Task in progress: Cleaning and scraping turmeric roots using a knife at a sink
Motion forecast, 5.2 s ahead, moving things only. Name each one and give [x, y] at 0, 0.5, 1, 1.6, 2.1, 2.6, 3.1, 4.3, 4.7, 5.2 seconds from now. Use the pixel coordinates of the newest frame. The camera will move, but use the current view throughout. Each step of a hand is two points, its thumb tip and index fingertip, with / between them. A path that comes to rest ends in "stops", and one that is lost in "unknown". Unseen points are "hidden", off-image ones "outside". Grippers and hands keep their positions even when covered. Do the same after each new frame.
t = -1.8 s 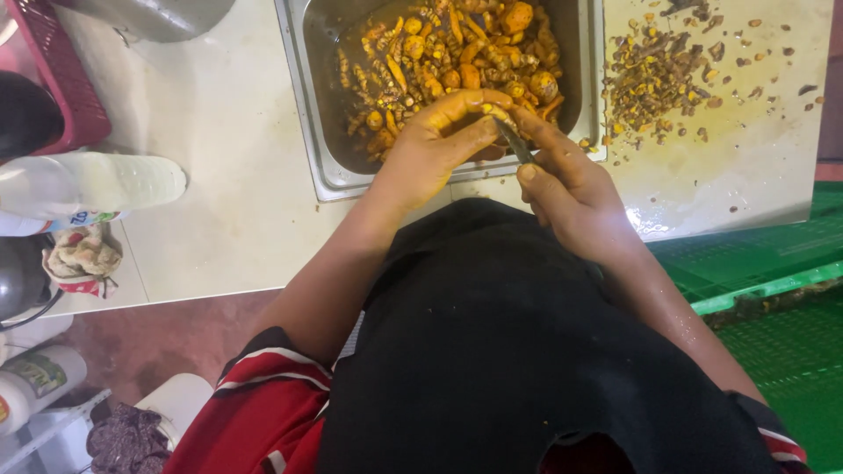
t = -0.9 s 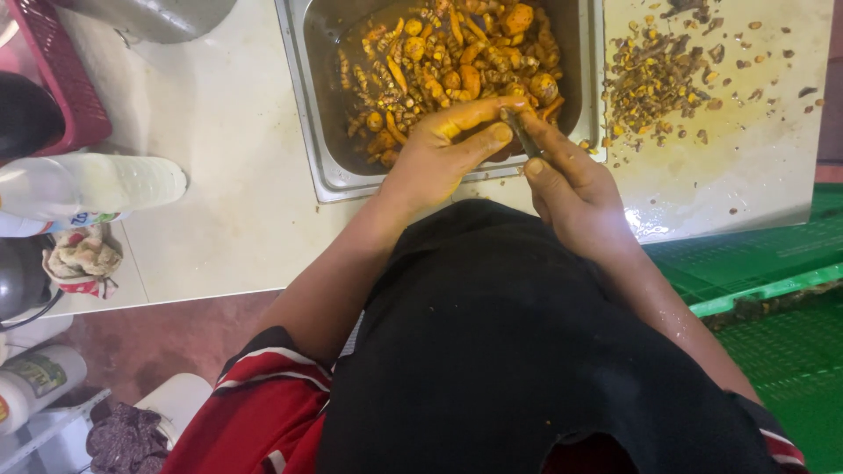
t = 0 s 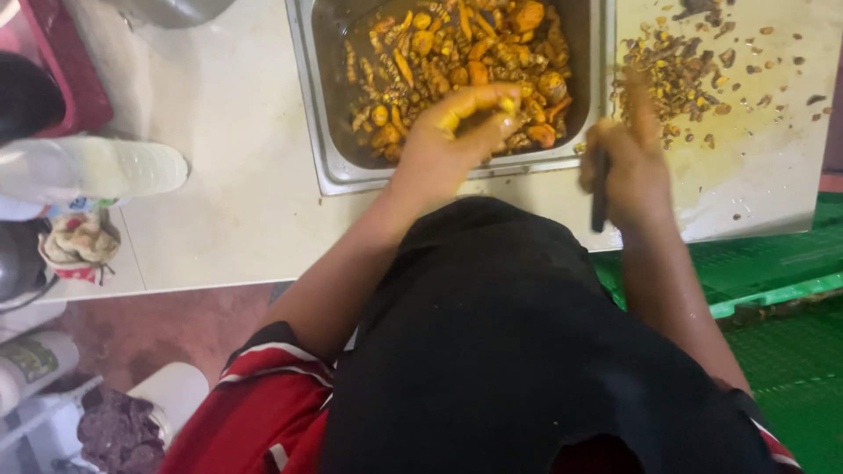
small dark-handled knife: [601, 178] [634, 173] [644, 165] [645, 166] [639, 170] [634, 178] [637, 175] [545, 155] [646, 208] [542, 151]
knobby branched turmeric root: hidden hidden hidden hidden hidden hidden hidden [514, 149] [495, 121] [519, 109]
right hand: [601, 126]/[635, 72] [652, 138]/[659, 107] [669, 132]/[654, 119] [666, 138]/[650, 128] [662, 135]/[645, 120] [661, 138]/[643, 127] [658, 141]/[646, 134] [548, 179]/[538, 127] [665, 121]/[681, 81] [551, 174]/[541, 125]

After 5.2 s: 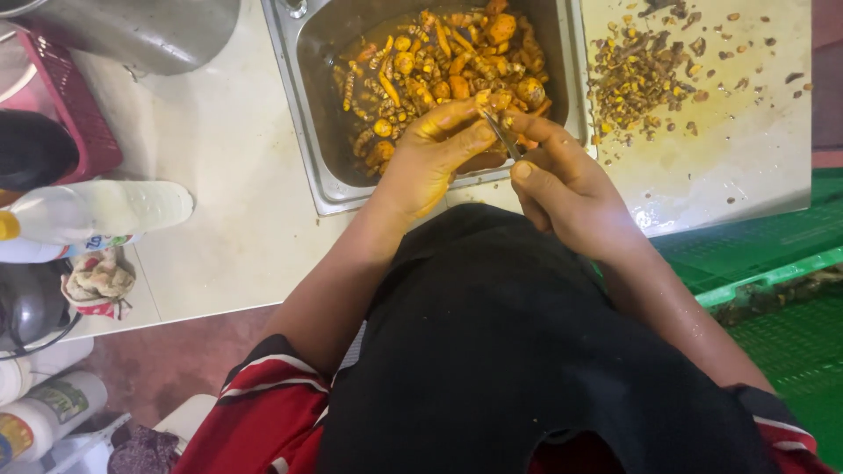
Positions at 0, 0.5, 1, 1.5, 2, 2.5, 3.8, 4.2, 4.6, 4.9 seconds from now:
small dark-handled knife: [511, 147] [504, 161] [541, 174] [546, 190] [488, 162] [560, 187] [507, 174] [509, 174] [507, 173] [510, 166]
knobby branched turmeric root: [489, 111] [481, 125] [482, 121] [446, 135] [464, 134] [464, 136] [492, 139] [492, 134] stops
left hand: [487, 132]/[495, 107] [480, 135]/[488, 119] [480, 125]/[482, 101] [427, 86]/[454, 121] [452, 100]/[479, 113] [456, 109]/[480, 118] [474, 137]/[500, 118] [476, 145]/[499, 114] [477, 149]/[505, 106] [475, 145]/[496, 108]
right hand: [521, 168]/[507, 123] [522, 181]/[498, 144] [538, 147]/[519, 104] [532, 148]/[521, 109] [487, 178]/[480, 126] [552, 143]/[537, 109] [524, 189]/[503, 148] [529, 185]/[504, 147] [528, 193]/[505, 150] [527, 181]/[502, 149]

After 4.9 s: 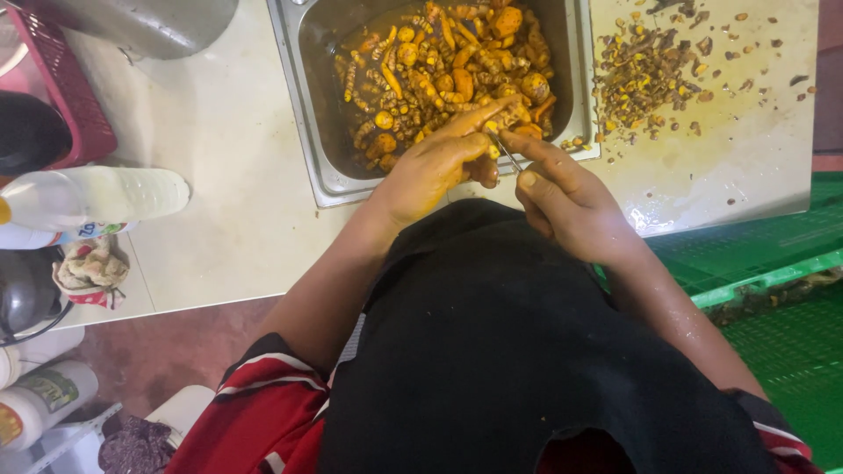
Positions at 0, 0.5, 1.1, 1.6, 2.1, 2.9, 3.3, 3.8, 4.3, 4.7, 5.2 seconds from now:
small dark-handled knife: [515, 162] [586, 183] [542, 142] [526, 141] [632, 169] [628, 149] [629, 145] [578, 178] [555, 142] [622, 182] [596, 175]
knobby branched turmeric root: [499, 126] [488, 127] [492, 123] [487, 141] hidden hidden hidden hidden hidden hidden hidden
long thin orange turmeric root: hidden hidden hidden hidden [470, 143] [470, 143] [470, 143] [466, 131] [501, 155] [428, 124] [412, 130]
left hand: [480, 139]/[502, 102] [475, 144]/[498, 105] [502, 130]/[495, 101] [504, 151]/[499, 133] [388, 108]/[341, 59] [403, 79]/[409, 78] [426, 81]/[423, 69] [471, 87]/[482, 86] [522, 150]/[515, 147] [410, 150]/[423, 135] [412, 63]/[434, 45]
right hand: [532, 178]/[508, 144] [578, 134]/[579, 83] [545, 163]/[536, 113] [530, 157]/[515, 121] [653, 119]/[664, 93] [645, 119]/[626, 112] [643, 114]/[627, 106] [581, 132]/[593, 104] [547, 139]/[551, 126] [636, 126]/[643, 94] [601, 135]/[602, 123]

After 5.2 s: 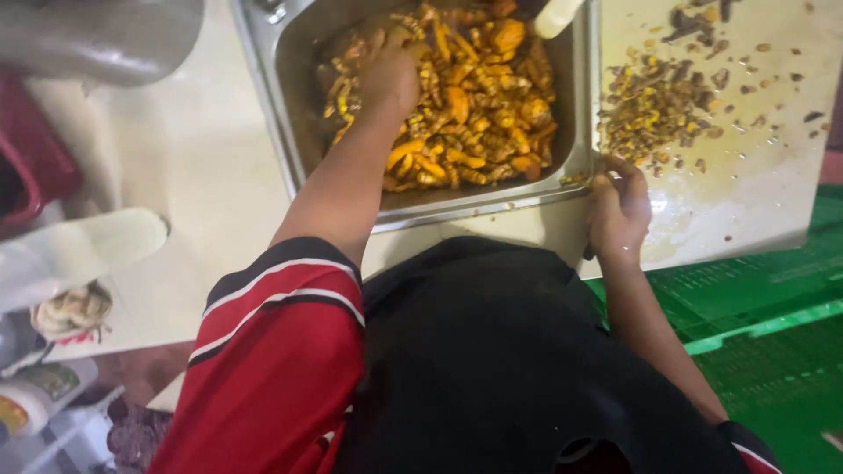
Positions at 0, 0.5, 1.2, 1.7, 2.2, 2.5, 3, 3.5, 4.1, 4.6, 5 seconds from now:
small dark-handled knife: [595, 217] [588, 236] [521, 231] [540, 233] [630, 267] [542, 268] [558, 258] [554, 252] [566, 241] [538, 232] [634, 273]
stubby brown turmeric root: hidden [433, 110] [502, 195] [513, 208] [513, 211] [521, 222] [538, 229] [532, 225] [525, 217] [518, 208] [491, 197]
left hand: [402, 74]/[425, 53] [431, 75]/[439, 47] [506, 196]/[503, 164] [508, 211]/[505, 185] [499, 214]/[511, 193] [508, 222]/[524, 197] [530, 229]/[542, 198] [532, 223]/[539, 196] [513, 213]/[518, 187] [522, 208]/[519, 182] [482, 184]/[501, 170]
right hand: [603, 177]/[606, 161] [607, 179]/[625, 151] [525, 251]/[543, 196] [545, 250]/[536, 202] [628, 205]/[672, 139] [544, 296]/[545, 218] [569, 269]/[560, 231] [558, 270]/[553, 230] [566, 257]/[580, 194] [548, 249]/[545, 206] [642, 197]/[657, 147]

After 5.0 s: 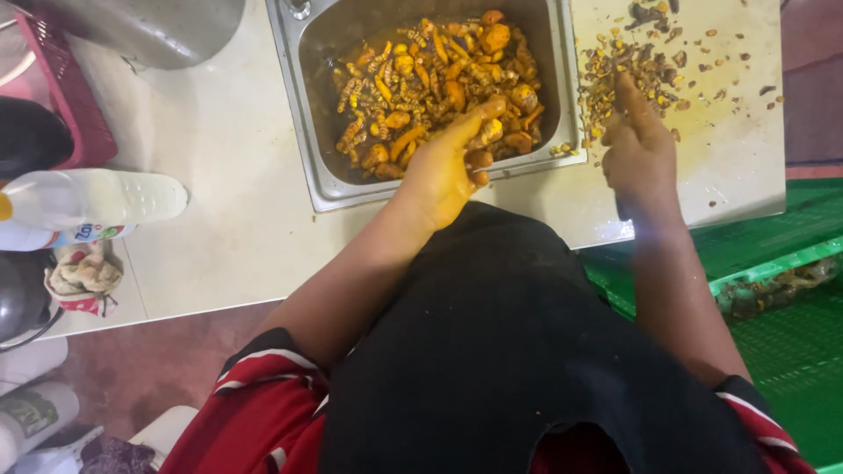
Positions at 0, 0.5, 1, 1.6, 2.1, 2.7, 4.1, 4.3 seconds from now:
small dark-handled knife: [620, 198] [532, 152] [528, 145] [555, 140] [528, 139] [584, 197] [584, 183] [586, 178]
stubby brown turmeric root: [487, 133] [510, 117] [503, 130] [499, 134] [504, 137] [501, 127] hidden hidden
left hand: [478, 116]/[495, 110] [501, 121]/[515, 108] [497, 129]/[506, 117] [498, 121]/[502, 115] [503, 126]/[506, 124] [490, 119]/[507, 127] [456, 158]/[454, 140] [393, 168]/[389, 155]
right hand: [618, 121]/[626, 78] [537, 169]/[532, 120] [532, 165]/[521, 127] [560, 157]/[563, 100] [545, 153]/[541, 109] [566, 138]/[581, 88] [604, 134]/[603, 119] [609, 131]/[600, 122]

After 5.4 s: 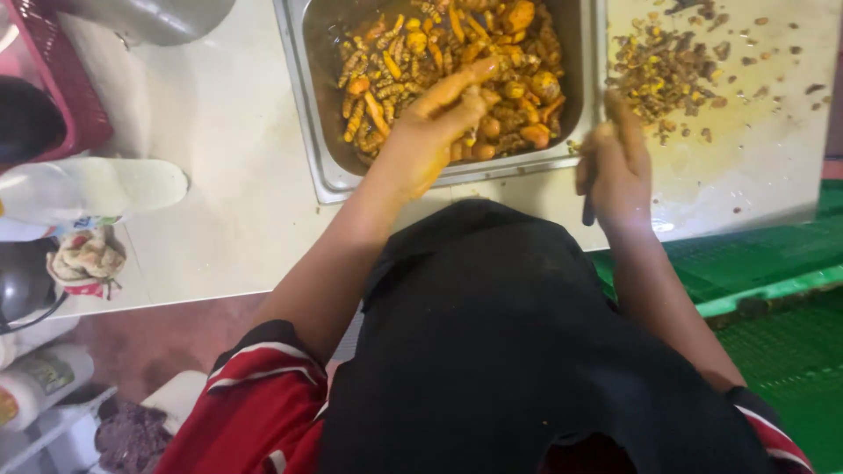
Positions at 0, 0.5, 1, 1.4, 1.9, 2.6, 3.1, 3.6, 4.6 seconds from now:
small dark-handled knife: [590, 184] [536, 176] [582, 152] [619, 214] [546, 164] [534, 157] [639, 197] [609, 209] [611, 206]
short ridged turmeric root: [482, 97] [494, 150] [506, 146] [494, 122] [514, 127] [507, 142] [453, 101] hidden hidden
left hand: [482, 106]/[489, 67] [510, 167]/[520, 109] [522, 161]/[508, 101] [500, 147]/[503, 100] [502, 137]/[522, 108] [504, 137]/[514, 117] [455, 111]/[458, 84] [438, 126]/[435, 91] [378, 105]/[376, 73]
right hand: [603, 129]/[608, 91] [535, 199]/[540, 132] [582, 154]/[581, 96] [627, 133]/[632, 90] [549, 185]/[550, 121] [545, 175]/[541, 121] [666, 124]/[673, 86] [623, 154]/[628, 132] [636, 148]/[624, 136]

